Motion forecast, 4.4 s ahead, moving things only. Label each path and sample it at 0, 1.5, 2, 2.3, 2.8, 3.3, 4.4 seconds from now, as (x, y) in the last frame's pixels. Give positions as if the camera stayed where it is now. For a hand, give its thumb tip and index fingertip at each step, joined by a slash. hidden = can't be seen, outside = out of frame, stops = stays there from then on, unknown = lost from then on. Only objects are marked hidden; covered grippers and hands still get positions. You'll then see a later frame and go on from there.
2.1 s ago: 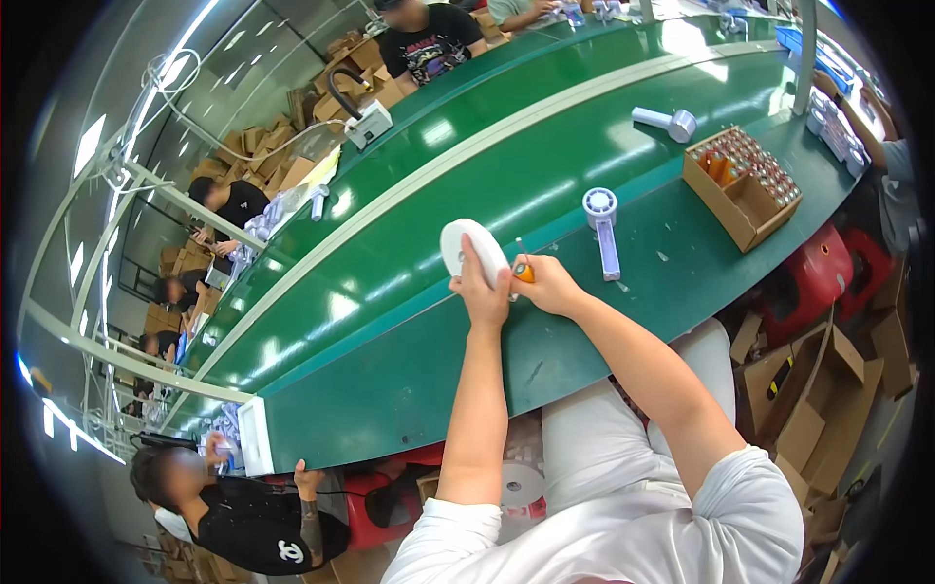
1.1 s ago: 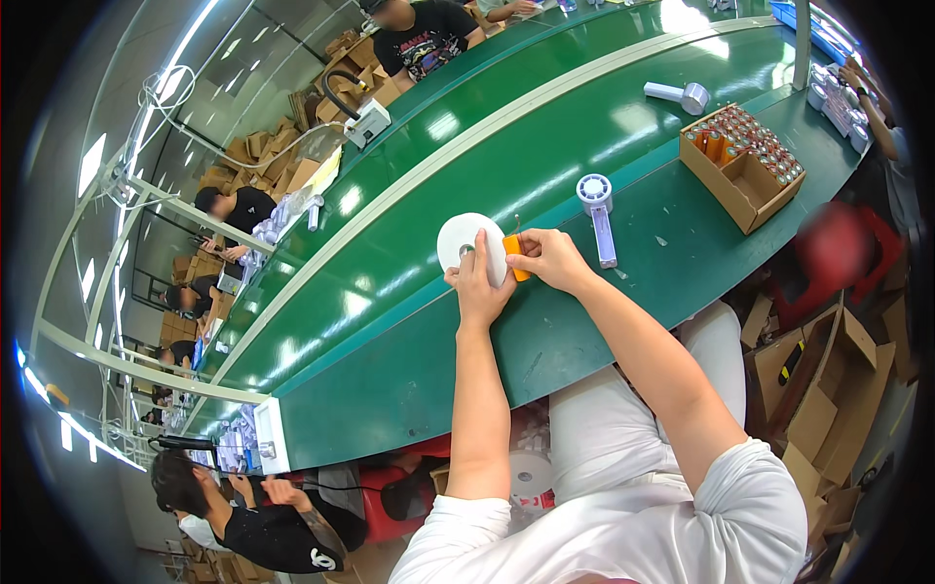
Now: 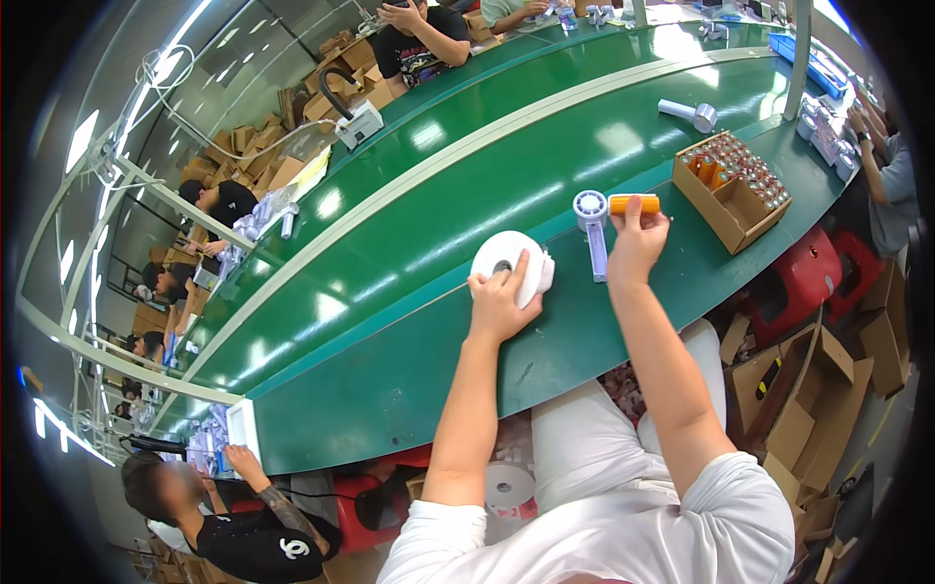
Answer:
white foam tape roll: (508, 269) (458, 293) stops
lavender handheld fan: (593, 226) (634, 238) (620, 238) (607, 239) (593, 233) (592, 229) hidden
orange battery: (634, 204) (679, 224) (680, 228) (668, 237) (615, 249) (612, 250) (621, 267)
left hand: (535, 298)/(525, 248) (591, 241)/(589, 231) (602, 219)/(581, 204) (599, 215)/(587, 213) (604, 218)/(592, 212) (607, 218)/(594, 212) unknown
right hand: (637, 195)/(639, 201) (665, 214)/(669, 213) (669, 223)/(675, 211) (664, 239)/(670, 214) (625, 265)/(625, 236) (627, 266)/(623, 246) (630, 262)/(617, 254)

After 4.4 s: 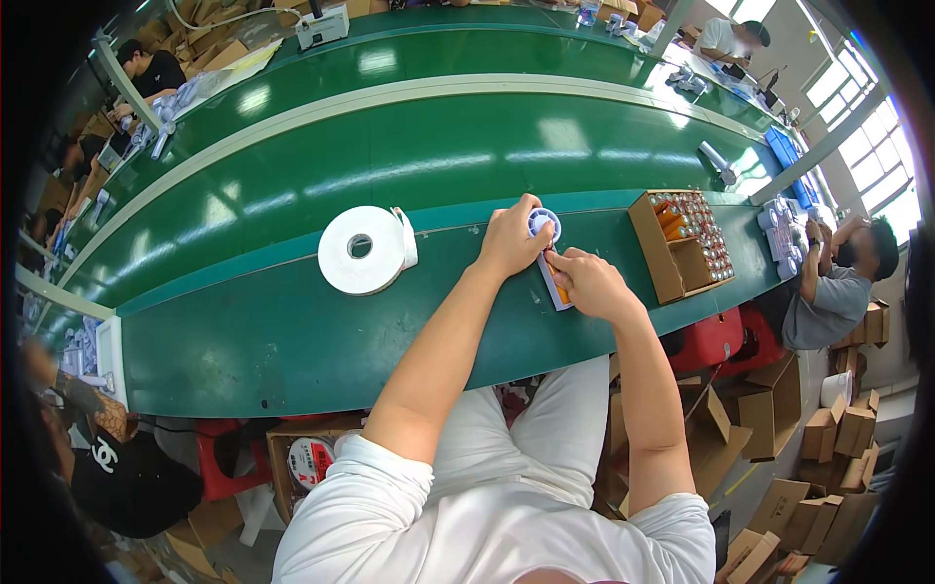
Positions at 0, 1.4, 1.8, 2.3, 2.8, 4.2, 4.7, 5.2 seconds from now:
white foam tape roll: (362, 250) (362, 250) (363, 247) (368, 249) (381, 246) (408, 214) (411, 216) (422, 217)
orange battery: (560, 286) (629, 113) stops
orange battery: hidden hidden hidden hidden (583, 233) (467, 254) (468, 247) (502, 224)
right hand: (557, 272)/(544, 258) (606, 254)/(604, 254) (618, 248)/(616, 246) (654, 195)/(660, 195) (599, 208)/(601, 208) (449, 260)/(455, 261) (467, 242)/(464, 231) (505, 218)/(503, 212)

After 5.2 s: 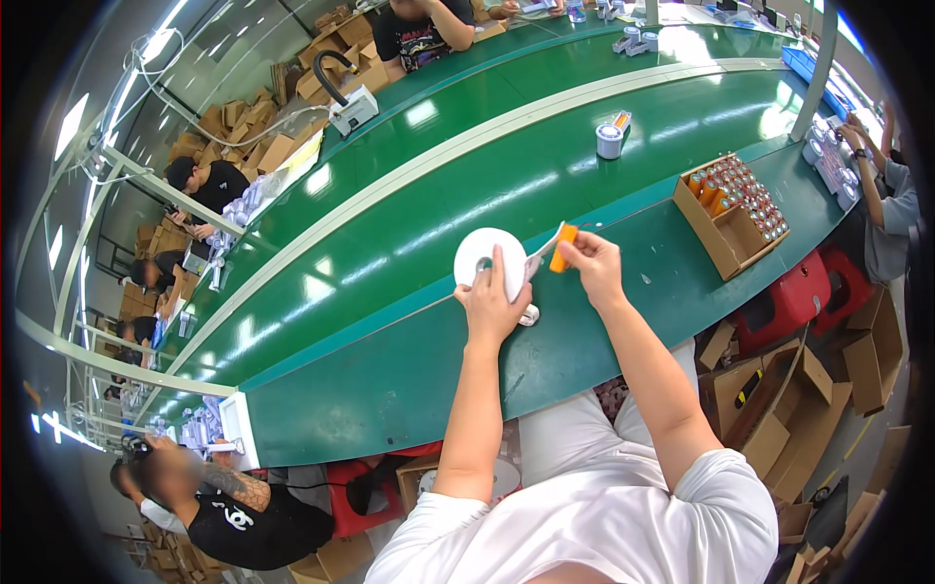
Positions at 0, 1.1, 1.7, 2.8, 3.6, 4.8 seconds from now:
white foam tape roll: (489, 264) (521, 269) (515, 270) (514, 273) (514, 270) (534, 242)
orange battery: (562, 248) (668, 273) (728, 290) (708, 268) stops
left hand: (529, 287)/(495, 246) (559, 297)/(533, 252) (547, 293)/(522, 251) (547, 290)/(520, 251) (559, 280)/(529, 241) (576, 262)/(534, 222)
right hand: (562, 243)/(560, 238) (669, 272)/(671, 258) (728, 292)/(741, 281) (715, 290)/(745, 280) (702, 165)/(707, 157) (578, 241)/(576, 242)

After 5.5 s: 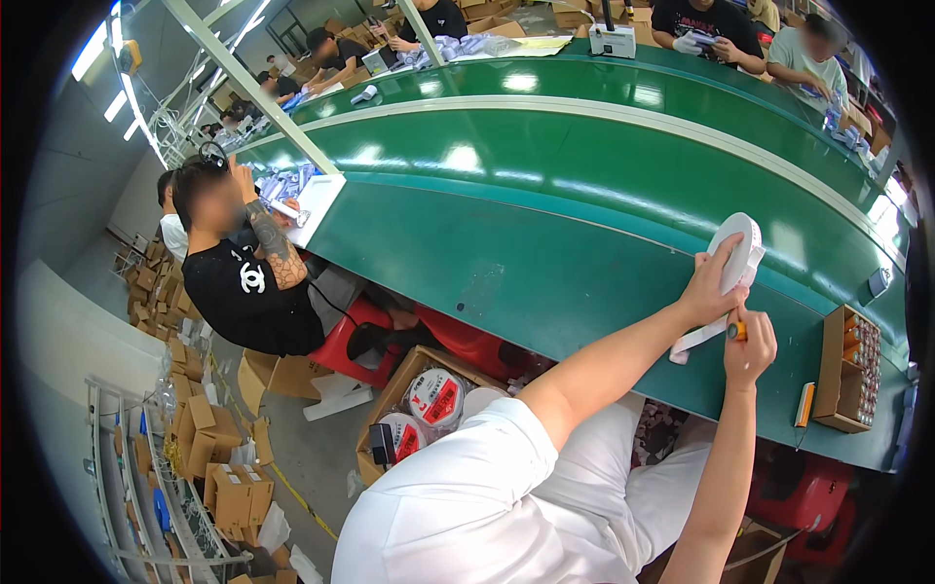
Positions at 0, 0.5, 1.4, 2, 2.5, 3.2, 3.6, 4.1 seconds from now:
white foam tape roll: (735, 254) (730, 247) (724, 249) (725, 246) (719, 239) (726, 250) (723, 248) (728, 264)
orange battery: (738, 330) (726, 410) (768, 305) (761, 309) (770, 293) (758, 289) (780, 286) (782, 284)
left hand: (743, 290)/(732, 230) (750, 289)/(733, 227) (742, 299)/(731, 231) (743, 291)/(735, 229) (743, 286)/(730, 225) (735, 304)/(750, 245) (738, 290)/(738, 232) (743, 310)/(750, 257)
right hand: (739, 308)/(741, 318) (704, 423)/(708, 404) (749, 295)/(747, 305) (775, 285)/(762, 288) (776, 289)/(769, 272) (759, 283)/(763, 276) (785, 278)/(784, 274) (781, 276)/(787, 280)

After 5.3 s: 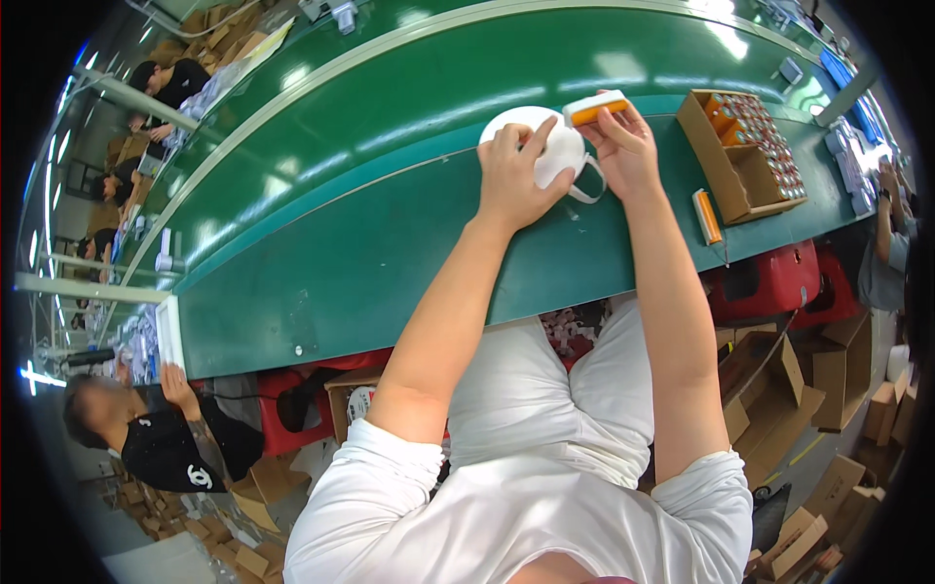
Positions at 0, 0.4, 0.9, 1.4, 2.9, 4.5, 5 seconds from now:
white foam tape roll: (530, 149) (538, 149) (538, 149) (538, 149) (533, 149) (523, 151) (480, 133)
orange battery: (596, 109) (558, 132) (548, 130) (661, 190) (681, 124) (670, 124) (670, 124)
orange battery: hidden hidden hidden hidden hidden (741, 80) (606, 183)
left hand: (569, 179)/(551, 120) (563, 155)/(532, 104) (540, 141)/(501, 98) (523, 146)/(521, 119) (532, 152)/(538, 143) (562, 175)/(554, 143) (537, 148)/(499, 108)
right hand: (604, 111)/(601, 94) (568, 133)/(571, 107) (562, 143)/(564, 118) (662, 210)/(681, 192) (705, 135)/(691, 107) (749, 85)/(762, 80) (610, 166)/(626, 163)

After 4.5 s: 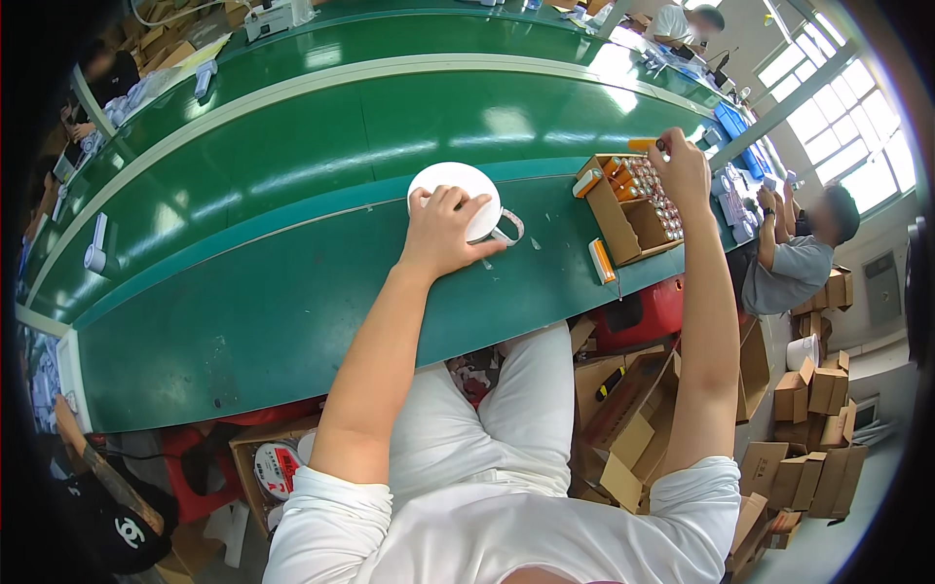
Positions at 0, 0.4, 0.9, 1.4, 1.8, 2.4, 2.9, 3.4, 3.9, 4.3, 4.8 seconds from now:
white foam tape roll: (454, 201) (414, 182) (398, 169) (416, 175) (399, 171) (407, 175) (408, 177) (412, 179) (412, 181) (452, 199) (443, 195)
orange battery: (646, 145) (524, 232) (484, 208) (495, 190) (463, 209) (490, 204) (481, 194) (472, 200) (500, 181) (540, 173) (516, 169)
left hand: (485, 225)/(481, 196) (462, 200)/(434, 160) (443, 182)/(396, 150) (462, 203)/(426, 152) (446, 187)/(398, 148) (455, 199)/(413, 150) (455, 201)/(415, 151) (458, 209)/(431, 157) (453, 206)/(435, 157) (481, 240)/(488, 190) (472, 238)/(479, 187)
right hand: (653, 149)/(664, 145) (529, 217)/(541, 215) (480, 229)/(496, 215) (496, 170)/(483, 175) (439, 216)/(443, 219) (492, 171)/(479, 190) (481, 178)/(469, 175) (468, 190)/(465, 180) (501, 173)/(494, 169) (550, 165)/(543, 167) (517, 165)/(521, 164)

